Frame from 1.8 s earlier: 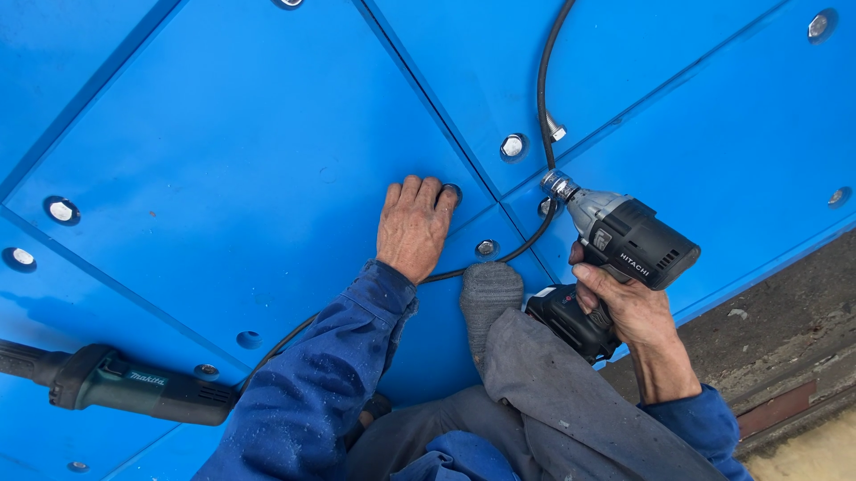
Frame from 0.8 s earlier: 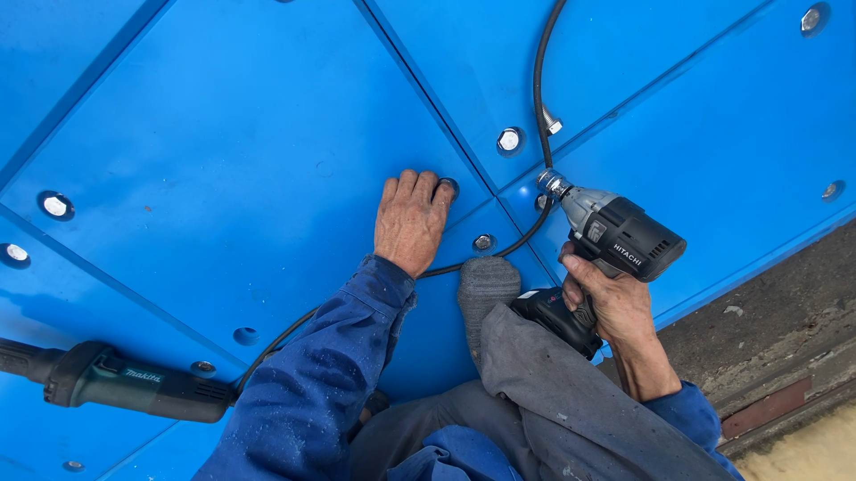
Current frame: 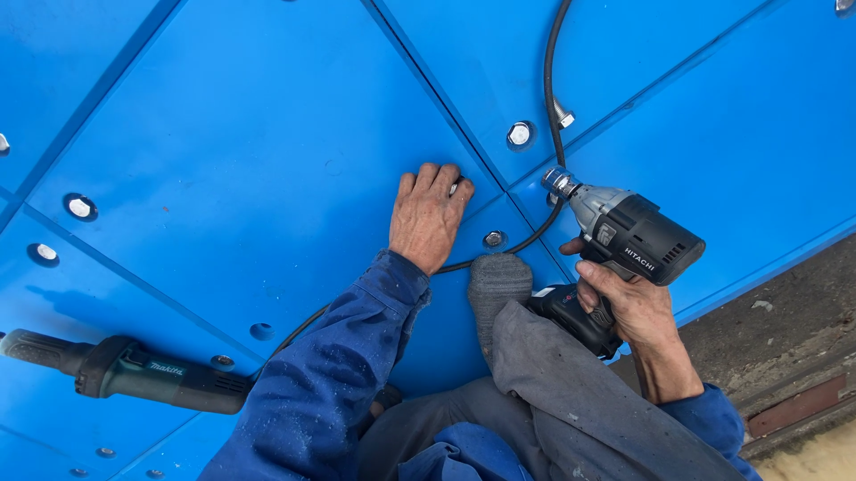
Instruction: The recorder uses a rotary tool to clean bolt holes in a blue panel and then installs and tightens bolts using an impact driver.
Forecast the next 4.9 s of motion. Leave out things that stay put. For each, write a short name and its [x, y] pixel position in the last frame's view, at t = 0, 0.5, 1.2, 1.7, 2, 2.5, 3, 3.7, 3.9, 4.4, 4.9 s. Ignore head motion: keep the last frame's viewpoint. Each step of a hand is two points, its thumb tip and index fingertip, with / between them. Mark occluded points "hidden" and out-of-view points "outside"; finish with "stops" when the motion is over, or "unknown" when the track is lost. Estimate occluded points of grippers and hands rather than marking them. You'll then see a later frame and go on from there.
Hitachi cordless impact driver: [619, 250] [642, 241] [652, 205] [654, 212] [654, 212] [654, 212] [654, 212] [666, 232] [624, 253] [530, 246] [520, 246]
left hand: [456, 204]/[463, 186] [451, 195]/[448, 186] [446, 194]/[449, 179] [409, 191]/[394, 151] [381, 199]/[359, 155] [375, 195]/[352, 152] [377, 197]/[355, 155] [385, 195]/[366, 150] [384, 200]/[365, 156] [384, 208]/[361, 165] [386, 209]/[363, 166]
right hand: [583, 269]/[581, 247] [612, 254]/[609, 223] [646, 197]/[630, 206] [472, 205]/[472, 186] [462, 201]/[461, 183] [446, 195]/[466, 185] [447, 198]/[469, 194] [639, 237]/[647, 214] [591, 269]/[595, 234] [519, 277]/[530, 268] [525, 257]/[501, 200]

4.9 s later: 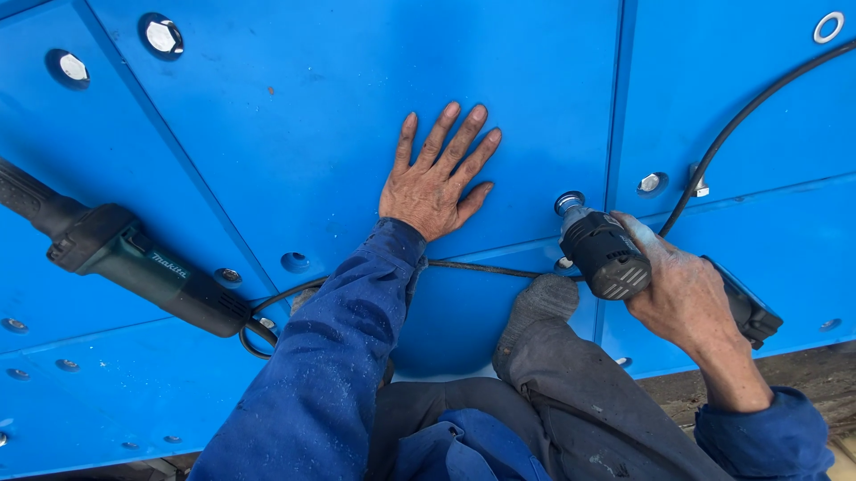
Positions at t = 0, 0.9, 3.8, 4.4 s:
Hitachi cordless impact driver: [626, 263] [632, 263] [496, 363] [496, 363]
green Makita corded rotary grinder: [104, 243] [104, 243] [26, 263] outside
left hand: [495, 187]/[502, 136] [499, 187]/[506, 136] [127, 310]/[110, 282] outside/[53, 413]
right hand: [627, 274]/[620, 214] [627, 277]/[624, 213] [450, 191]/[451, 98] [30, 396]/[116, 270]

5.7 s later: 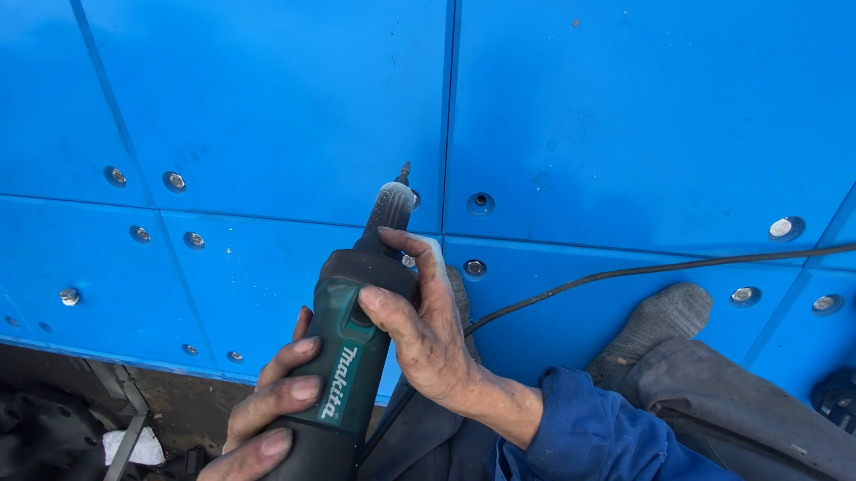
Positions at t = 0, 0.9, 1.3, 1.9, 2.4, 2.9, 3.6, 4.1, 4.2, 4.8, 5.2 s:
green Makita corded rotary grinder: [361, 294] [404, 325] [403, 304] [414, 285] [419, 284] [422, 293] [422, 286] [424, 288] [423, 288] [426, 292] [423, 298]
left hand: [282, 460]/[275, 431] [299, 436]/[295, 404] [319, 408]/[312, 379] [326, 389]/[329, 357] [336, 387]/[337, 353] [355, 393]/[355, 361] [332, 392]/[349, 360] [338, 392]/[348, 362] [340, 390]/[350, 359] [353, 392]/[365, 363] [347, 398]/[365, 382]
right hand: [376, 296]/[381, 239] [459, 259]/[418, 269] [437, 241]/[417, 250] [445, 231]/[422, 239] [450, 232]/[425, 240] [452, 240]/[427, 245] [453, 231]/[425, 242] [454, 233]/[430, 245] [453, 235]/[431, 246] stops

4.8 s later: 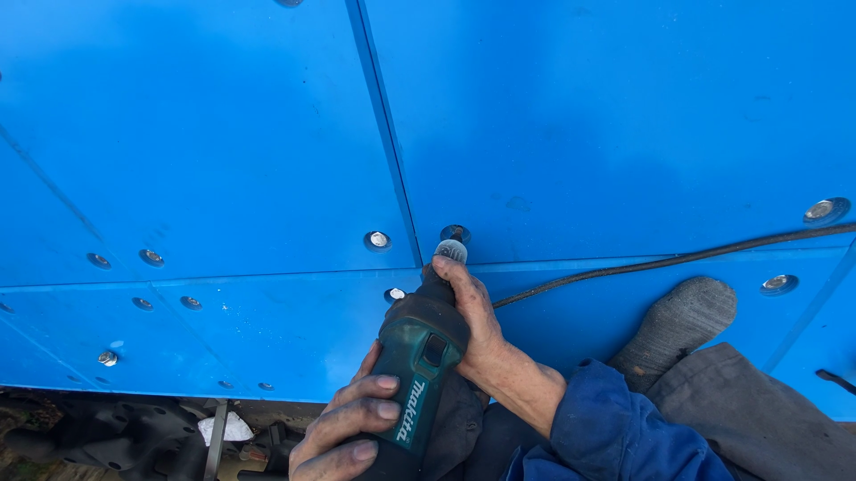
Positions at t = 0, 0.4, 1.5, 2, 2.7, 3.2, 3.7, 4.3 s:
green Makita corded rotary grinder: [423, 337] [422, 341] [419, 332] [426, 336] [408, 359] [414, 352] [419, 344] [420, 351]
left hand: [362, 464]/[365, 440] [362, 462]/[372, 452] [364, 456]/[356, 439] [389, 452]/[385, 440] outside/[340, 477] [363, 480]/[351, 461] [352, 465]/[350, 449] [355, 467]/[361, 451]

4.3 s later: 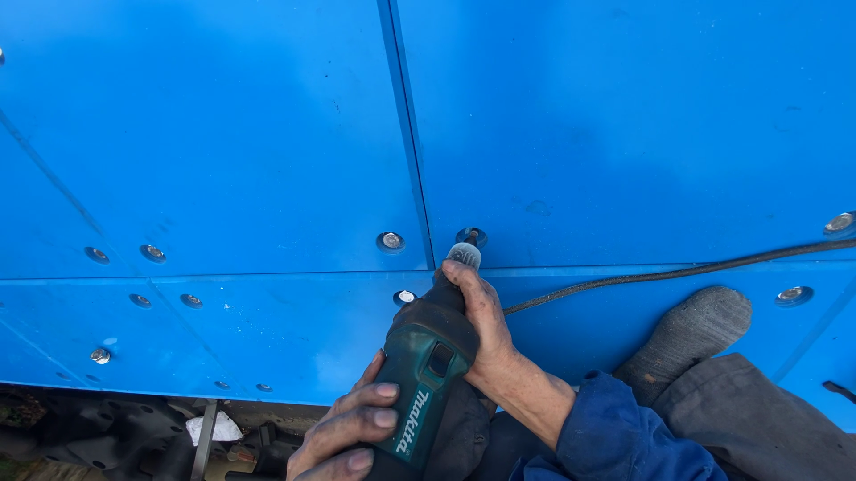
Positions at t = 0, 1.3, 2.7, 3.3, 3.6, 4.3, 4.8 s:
green Makita corded rotary grinder: [429, 343] [438, 333] [334, 278] [331, 268] [331, 270] [308, 268] [309, 272]
left hand: [363, 459]/[372, 441] [388, 442]/[393, 428] [383, 341]/[339, 292] [380, 326]/[326, 283] [381, 327]/[327, 288] [356, 272]/[274, 257] [359, 261]/[276, 246]
right hand: [460, 272]/[437, 276] [463, 269]/[434, 280] [521, 238]/[485, 220] [508, 249]/[511, 231] [516, 247]/[484, 217] [518, 260]/[491, 222] [505, 273]/[486, 218]

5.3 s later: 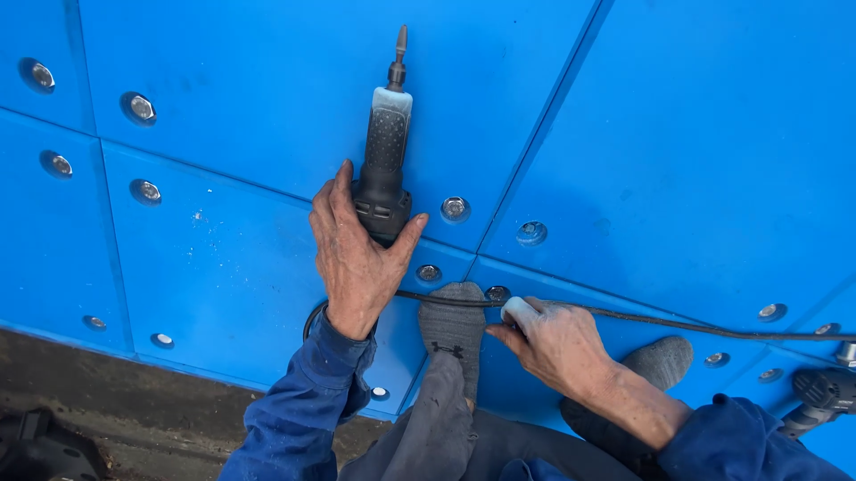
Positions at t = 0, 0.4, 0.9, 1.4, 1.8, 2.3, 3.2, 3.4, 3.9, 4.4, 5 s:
green Makita corded rotary grinder: [380, 214] [381, 211] [378, 208] [374, 213] [371, 213] [381, 208] [391, 200] stops
left hand: [426, 217]/[347, 162] [425, 218]/[349, 162] [423, 213]/[345, 159] [404, 216]/[344, 164] [393, 222]/[336, 164] [414, 228]/[335, 178] [428, 248]/[360, 229] [525, 268]/[524, 244] [533, 240]/[533, 210] [545, 248]/[532, 211] [550, 250]/[535, 212]
right hand: [497, 322]/[521, 315] [531, 278]/[529, 265] [502, 284]/[523, 281] [506, 292]/[521, 292] [519, 284]/[523, 290] [541, 287]/[550, 263] [533, 261]/[549, 229] [558, 282]/[577, 268] [576, 287]/[587, 270] [576, 289]/[588, 264] [566, 296]/[576, 266]

